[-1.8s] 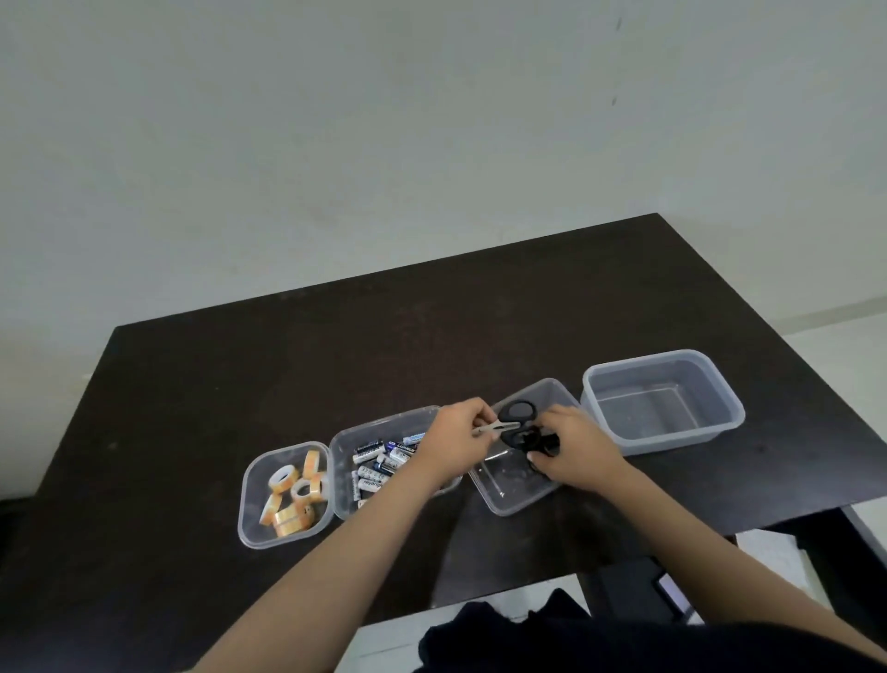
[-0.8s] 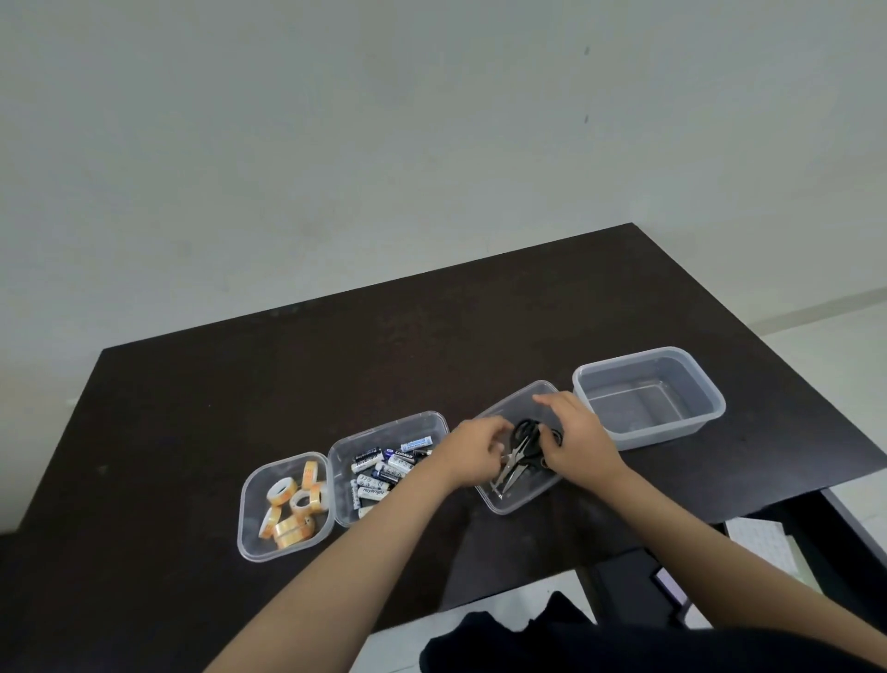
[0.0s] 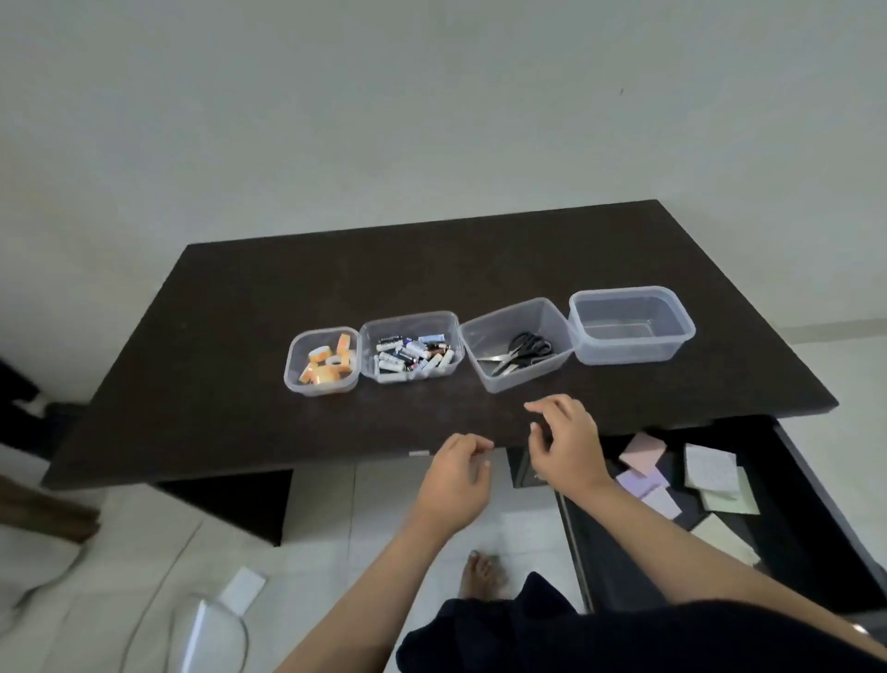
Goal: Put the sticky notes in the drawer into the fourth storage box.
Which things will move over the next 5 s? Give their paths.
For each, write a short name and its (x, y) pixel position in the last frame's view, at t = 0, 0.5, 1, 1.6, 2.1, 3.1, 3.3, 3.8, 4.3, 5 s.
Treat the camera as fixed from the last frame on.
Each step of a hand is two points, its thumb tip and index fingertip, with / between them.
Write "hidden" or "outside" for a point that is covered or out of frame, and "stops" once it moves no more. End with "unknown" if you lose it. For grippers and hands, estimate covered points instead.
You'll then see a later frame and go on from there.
green sticky note pad with white back: (711, 468) (711, 468) (711, 468) (705, 475) (704, 495) (684, 525) (694, 523) (693, 504) (684, 508) hidden
green sticky note pad: (733, 495) (733, 495) (733, 495) (733, 495) (733, 495) (732, 492) (742, 476) (719, 483) (709, 490) (686, 517)
left hand: (484, 459)/(490, 445) (615, 595)/(619, 576) (675, 517)/(665, 500) (655, 526)/(643, 509) (699, 487)/(689, 484) (674, 543)/(675, 513) (674, 522)/(681, 499) (699, 506)/(683, 486) (679, 497)/(671, 479) (677, 526)/(668, 509)
right hand: (536, 426)/(528, 409) (682, 596)/(674, 568) (754, 528)/(743, 506) (719, 503)/(711, 457) (704, 510)/(713, 503) (734, 490)/(725, 459) (749, 479)/(748, 443) (722, 494)/(733, 449) (699, 493)/(718, 486) (721, 544)/(717, 509)

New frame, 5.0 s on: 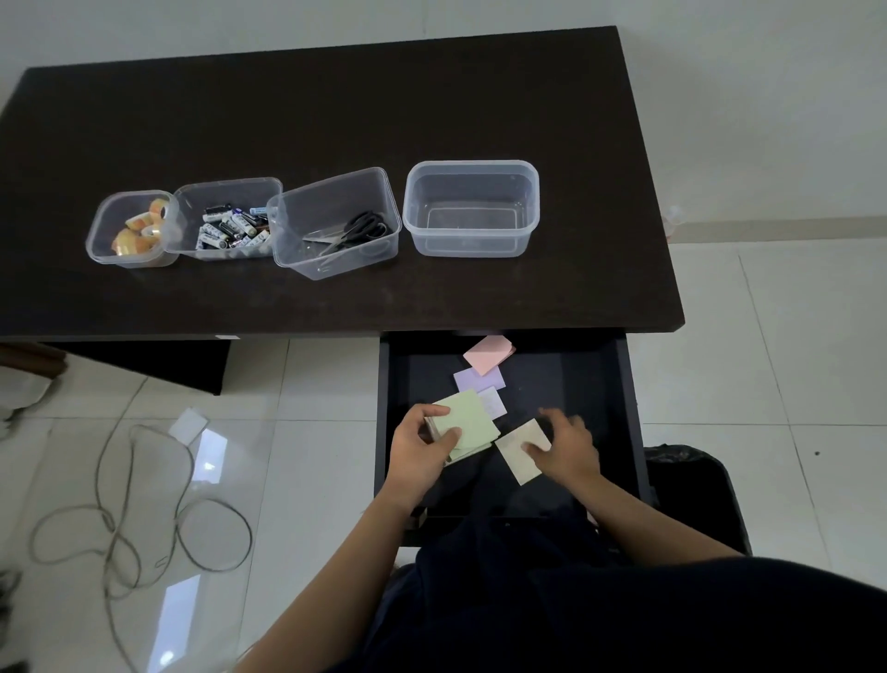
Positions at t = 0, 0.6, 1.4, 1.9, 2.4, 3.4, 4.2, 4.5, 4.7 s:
cream sticky note pad: (525, 451) (519, 457) (522, 397) (482, 416) (474, 418) (429, 448) (427, 454) (432, 456) (437, 448)
lilac sticky note pad with white back: (492, 404) (492, 404) (492, 404) hidden hidden (477, 412) (471, 421) (470, 422) (483, 419)
left hand: (454, 432)/(449, 415) (446, 457)/(442, 427) (446, 470)/(454, 420) (456, 460)/(455, 392) (461, 457)/(450, 388) (424, 464)/(415, 432) (421, 469)/(415, 438) (426, 470)/(420, 439) (432, 460)/(427, 431)
right hand: (523, 446)/(540, 414) (526, 479)/(529, 421) (528, 402)/(539, 363) (487, 421)/(498, 383) (480, 422)/(488, 385) (487, 416)/(492, 392) (489, 432)/(490, 412) (483, 426)/(483, 410) (490, 416)/(483, 396)

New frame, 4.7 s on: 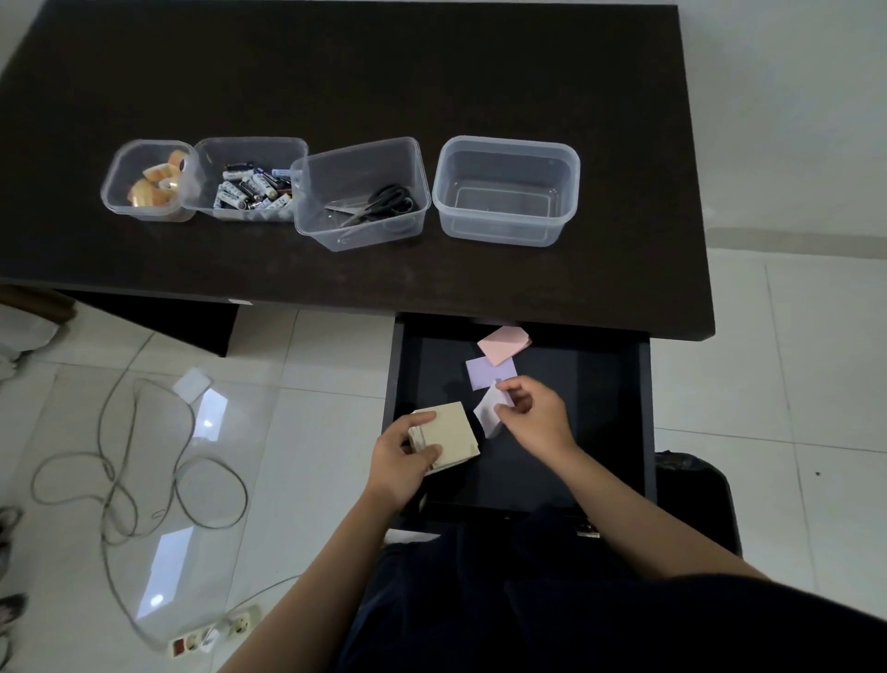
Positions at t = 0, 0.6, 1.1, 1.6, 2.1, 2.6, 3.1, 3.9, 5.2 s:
cream sticky note pad: (445, 436) (464, 428) (464, 433) (459, 432) (457, 435) (473, 418) (450, 426) (453, 426) hidden
lilac sticky note pad with white back: (493, 411) (481, 409) (482, 398) (464, 401) (460, 404) (452, 416) (424, 427) (428, 428) hidden
purple sticky note pad: (491, 370) (491, 370) (491, 370) (491, 370) (491, 370) (491, 370) (487, 371) (499, 400) (476, 395)
left hand: (439, 448)/(437, 418) (457, 436)/(457, 404) (460, 441)/(460, 409) (451, 427)/(439, 382) (443, 422)/(434, 379) (450, 425)/(447, 395) (420, 434)/(414, 406) (425, 435)/(422, 405) (461, 408)/(458, 368)
right hand: (501, 409)/(496, 388) (466, 402)/(466, 384) (487, 381)/(490, 372) (473, 398)/(472, 371) (458, 405)/(460, 368) (451, 419)/(451, 382) (488, 388)/(485, 365) (511, 423)/(506, 392) (482, 394)/(494, 381)

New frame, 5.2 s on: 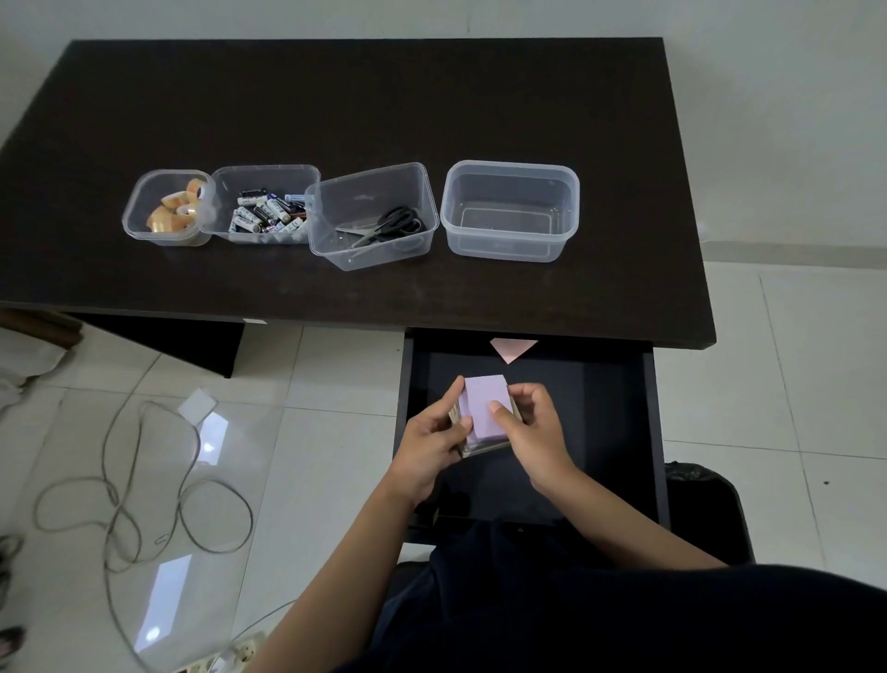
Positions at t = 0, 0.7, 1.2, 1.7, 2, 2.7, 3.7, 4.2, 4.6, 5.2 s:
purple sticky note pad: (488, 405) (471, 412) (449, 435) (461, 432) (467, 431) (463, 418) (452, 414) hidden hidden hidden
pink sticky note pad: (511, 348) (511, 348) (512, 348) (534, 429) (538, 440) (530, 456) (477, 408) (475, 405) (486, 387) (519, 266)
left hand: (473, 419)/(468, 380) (465, 422)/(460, 386) (442, 446)/(435, 410) (452, 437)/(455, 406) (454, 437)/(461, 415) (454, 431)/(455, 410) (457, 424)/(458, 398) (460, 412)/(458, 391) (469, 401)/(467, 372) (461, 282)/(454, 260)
right hand: (493, 404)/(504, 392) (490, 399)/(489, 394) (505, 390)/(507, 352) (538, 455)/(543, 424) (532, 460)/(543, 421) (530, 479)/(540, 447) (483, 409)/(495, 390) (480, 409)/(491, 384) (484, 395)/(497, 357) (508, 275)/(532, 235)

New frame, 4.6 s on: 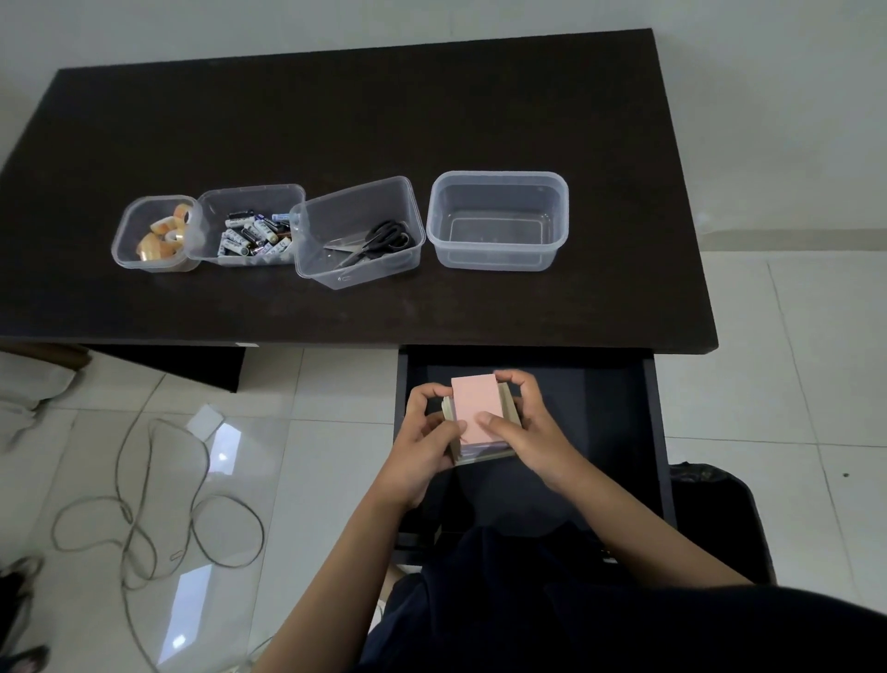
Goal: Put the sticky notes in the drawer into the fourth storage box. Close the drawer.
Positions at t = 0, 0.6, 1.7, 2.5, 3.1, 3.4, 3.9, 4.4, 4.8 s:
pink sticky note pad: (478, 408) (504, 284) (464, 216) (449, 211) stops
left hand: (462, 422)/(458, 393) (447, 302)/(439, 279) (442, 246)/(441, 214) (442, 243)/(437, 215) (441, 246)/(436, 218) (441, 244)/(435, 218) (443, 332)/(433, 299) (410, 558)/(398, 515) (412, 578)/(410, 534)
right hand: (478, 415)/(489, 376) (493, 293)/(517, 251) (460, 220)/(495, 196) (478, 209)/(484, 203) (485, 228)/(478, 235) (482, 225)/(496, 243) (516, 283)/(515, 286) (475, 571)/(476, 569) (500, 572)/(572, 574)

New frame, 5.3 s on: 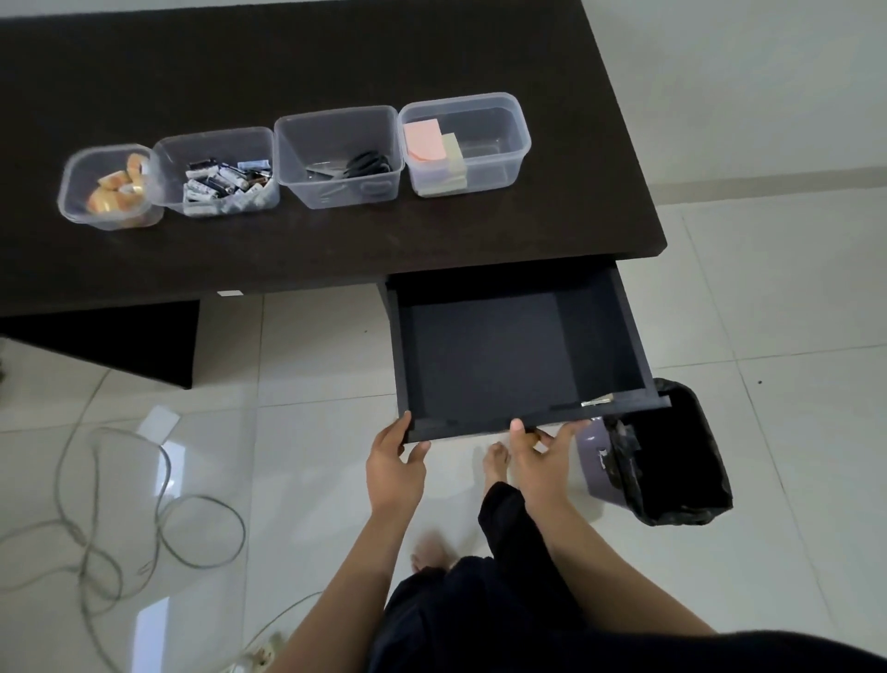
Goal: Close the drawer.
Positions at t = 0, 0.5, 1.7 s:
black desk drawer: (518, 352) (510, 317) (473, 296)
left hand: (421, 443)/(406, 413) (423, 364)/(391, 338) (426, 276)/(375, 275)
right hand: (516, 422)/(584, 416) (499, 351)/(559, 336) (497, 279)/(510, 275)

